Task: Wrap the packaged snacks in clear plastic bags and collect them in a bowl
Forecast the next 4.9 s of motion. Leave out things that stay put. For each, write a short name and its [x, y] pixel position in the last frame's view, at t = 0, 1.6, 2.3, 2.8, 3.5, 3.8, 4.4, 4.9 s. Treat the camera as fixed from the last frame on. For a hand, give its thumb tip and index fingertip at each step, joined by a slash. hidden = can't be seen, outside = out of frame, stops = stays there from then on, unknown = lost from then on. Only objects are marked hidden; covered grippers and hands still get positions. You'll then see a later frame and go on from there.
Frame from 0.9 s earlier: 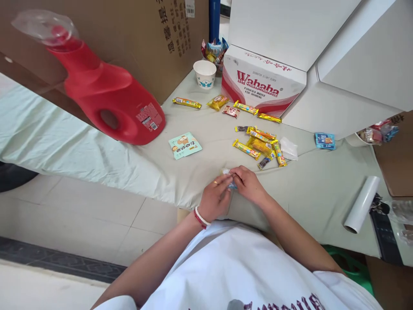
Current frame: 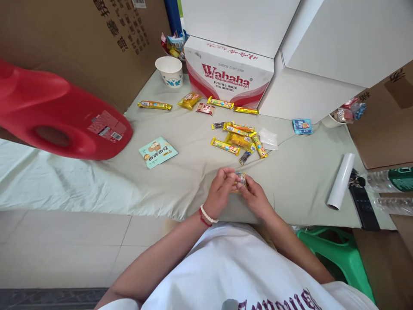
blue and yellow snack bundle in clear plastic: [240, 179] [289, 124] stops
clear plastic bag: hidden [276, 133] [278, 144] [246, 181] [236, 185] [232, 184] [228, 181] [218, 178]
stack of folded plastic bags: [268, 139] [267, 137] [260, 148] stops
left hand: [233, 173]/[234, 173] [189, 198]/[191, 196] [205, 191]/[209, 191] [249, 176]/[244, 179] [220, 177]/[216, 178] [217, 174]/[214, 179] [200, 180]/[199, 179] [218, 183]/[219, 192]
right hand: [238, 184]/[235, 178] [275, 129]/[275, 129] [277, 141]/[277, 142] [249, 179]/[249, 181] [254, 180]/[254, 179] [255, 174]/[253, 174] [259, 190]/[253, 191] [243, 200]/[231, 202]

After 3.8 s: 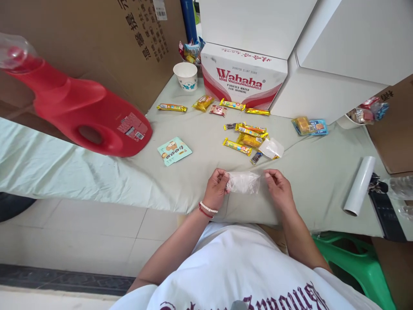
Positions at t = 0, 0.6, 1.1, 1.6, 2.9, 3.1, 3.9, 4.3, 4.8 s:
clear plastic bag: [244, 183] [241, 180] [231, 177] [232, 181] [236, 177] [233, 187] [228, 186] [224, 182] [236, 185]
left hand: [230, 172]/[227, 177] [214, 178]/[212, 177] [231, 181]/[232, 190] [230, 184]/[231, 189] [224, 176]/[221, 181] [203, 179]/[201, 185] [197, 169]/[201, 179] [187, 172]/[185, 167] [207, 190]/[207, 172]
right hand: [267, 174]/[265, 174] [271, 189]/[266, 190] [254, 200]/[243, 200] [265, 182]/[262, 176] [253, 174]/[250, 177] [262, 177]/[260, 181] [250, 157]/[251, 160] [255, 155]/[254, 157] [272, 158]/[272, 160]

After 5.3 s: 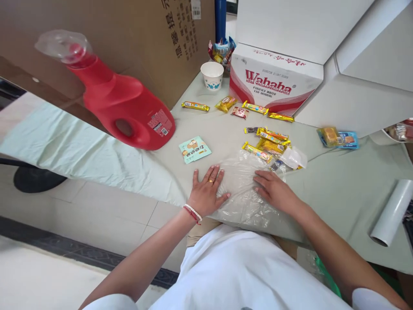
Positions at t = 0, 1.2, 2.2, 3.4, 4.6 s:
clear plastic bag: [245, 189] [248, 191] [248, 191] [244, 191] [238, 185]
mint green snack packet: [195, 150] [245, 184] [245, 186] stops
small red and white snack packet: [240, 113] [240, 113] [236, 113] [247, 185] [242, 187]
left hand: [228, 194]/[225, 172] [230, 196]/[223, 170] [230, 198]/[221, 170] [206, 204]/[216, 193] [213, 206]/[208, 209]
right hand: [256, 186]/[251, 180] [249, 200]/[243, 182] [237, 117]/[239, 111] [264, 217]/[255, 213] [254, 192]/[250, 197]

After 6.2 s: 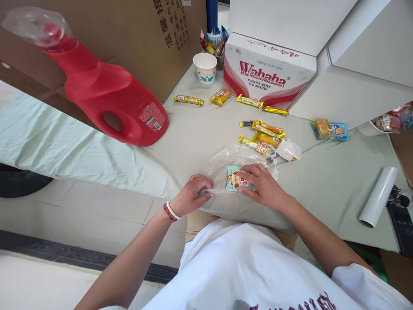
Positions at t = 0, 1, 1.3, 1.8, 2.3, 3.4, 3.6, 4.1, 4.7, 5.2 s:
left hand: [212, 193]/[208, 193] [207, 167]/[202, 170] [190, 160]/[186, 159] [243, 181]/[249, 175] [244, 182]/[249, 175] [243, 181]/[244, 182] [236, 178]/[235, 174] [231, 160]/[227, 164] [224, 164]/[217, 156] [220, 166]/[216, 169]
right hand: [241, 190]/[236, 176] [250, 175]/[251, 179] [248, 174]/[252, 179] [250, 175]/[253, 181] [253, 151]/[255, 144] [247, 182]/[242, 182] [243, 185]/[234, 179] [244, 190]/[231, 182] stops

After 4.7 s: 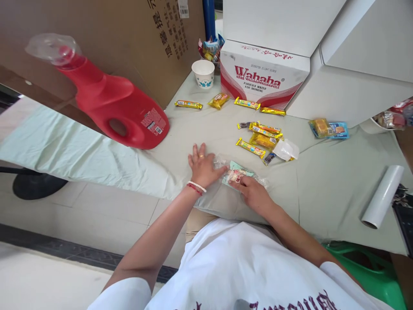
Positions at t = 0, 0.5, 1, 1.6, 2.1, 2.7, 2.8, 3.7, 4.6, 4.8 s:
clear plastic bag: [236, 174] [234, 175] [244, 175] [245, 177] [233, 169] [250, 173] [255, 175] hidden [342, 125] [342, 125]
mint green snack packet: [238, 175] [236, 176] [239, 173] [237, 172] [232, 168] [247, 171] [253, 173] hidden [342, 125] [342, 125]
clear plastic bag: hidden hidden hidden hidden hidden hidden hidden hidden [300, 154] [289, 162]
stack of folded plastic bags: [286, 150] [286, 150] [286, 150] [286, 150] [286, 150] [286, 150] [286, 150] [286, 150] [294, 149] [283, 160]
left hand: [222, 165]/[215, 157] [218, 166]/[213, 170] [239, 176]/[242, 176] [243, 184]/[249, 177] [240, 189]/[248, 179] [245, 180]/[250, 179] [251, 186]/[258, 183] [220, 190]/[226, 186] [220, 191]/[226, 188] [247, 182]/[251, 182]
right hand: [243, 188]/[229, 183] [242, 188]/[228, 181] [238, 189]/[230, 187] [260, 180]/[264, 173] [242, 166]/[236, 167] [260, 174]/[253, 174] [269, 176]/[260, 178] unknown

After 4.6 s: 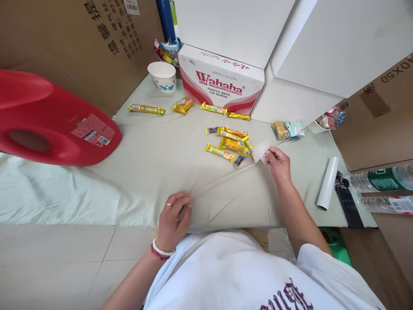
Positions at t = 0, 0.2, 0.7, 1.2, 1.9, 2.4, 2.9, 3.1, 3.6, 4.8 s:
clear plastic bag: [265, 156] [257, 164] [258, 168] [249, 177] [241, 181] [239, 179] [229, 176] [227, 173] [231, 188] [202, 195]
stack of folded plastic bags: [259, 152] [252, 163] [250, 161] stops
left hand: [189, 204]/[196, 199] [216, 190]/[221, 189] [244, 171]/[247, 165] [247, 177]/[243, 177] [236, 179]/[235, 175] [237, 181]/[232, 177] [220, 171]/[218, 170] [218, 170]/[215, 166] [222, 176]/[220, 167] [193, 179]/[193, 201]
right hand: [266, 152]/[264, 150] [263, 162]/[260, 159] [264, 170]/[260, 166] [257, 179]/[254, 176] [248, 183]/[246, 181] [242, 188]/[243, 186] [244, 177]/[244, 180] [231, 184]/[234, 179] [238, 180]/[240, 182] [249, 169]/[249, 164]

